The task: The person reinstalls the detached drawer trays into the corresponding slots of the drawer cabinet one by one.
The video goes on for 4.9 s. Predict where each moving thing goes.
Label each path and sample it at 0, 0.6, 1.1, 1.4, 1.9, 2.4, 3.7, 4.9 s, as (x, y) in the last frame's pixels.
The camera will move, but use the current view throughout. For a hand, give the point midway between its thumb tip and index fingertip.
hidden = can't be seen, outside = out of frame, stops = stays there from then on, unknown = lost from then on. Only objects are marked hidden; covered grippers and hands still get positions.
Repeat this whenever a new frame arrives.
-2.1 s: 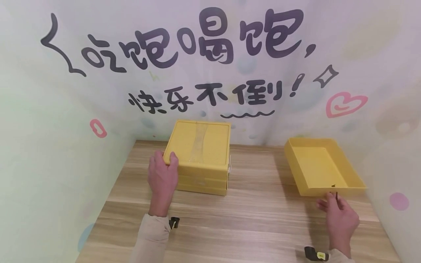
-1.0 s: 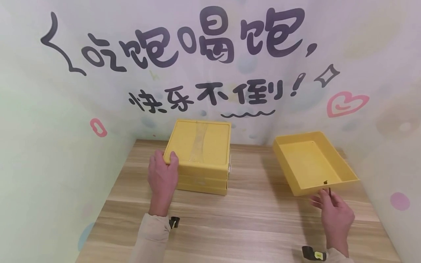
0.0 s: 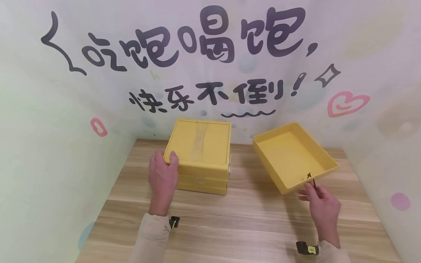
yellow drawer tray: (294, 158) (281, 158) (276, 158) (272, 159) (273, 159) (271, 161) (265, 161) (259, 160)
right hand: (304, 182) (295, 183) (292, 183) (289, 183) (290, 183) (291, 184) (288, 179) (283, 172)

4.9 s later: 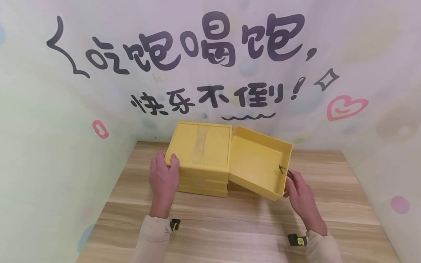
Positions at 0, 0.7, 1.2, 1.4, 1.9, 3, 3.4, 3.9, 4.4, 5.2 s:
yellow drawer tray: (259, 162) (257, 161) (256, 160) (255, 160) (255, 159) (253, 158) (252, 157) (250, 157) (249, 157) (246, 156)
right hand: (283, 174) (282, 171) (281, 165) (281, 164) (281, 162) (277, 159) (275, 158) (270, 157) (266, 156) (260, 154)

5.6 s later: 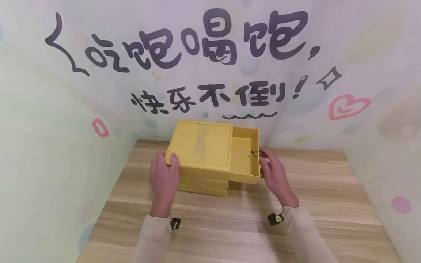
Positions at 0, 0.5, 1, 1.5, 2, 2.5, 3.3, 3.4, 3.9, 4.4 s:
right hand: (258, 153) (255, 153) (254, 155) (252, 155) (250, 155) (249, 155) (247, 155) stops

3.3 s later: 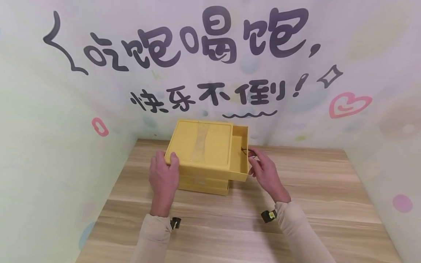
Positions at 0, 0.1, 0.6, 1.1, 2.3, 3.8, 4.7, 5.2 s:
right hand: (247, 154) (246, 154) (246, 154) (244, 154) (239, 154) (236, 153) (232, 153) (231, 153)

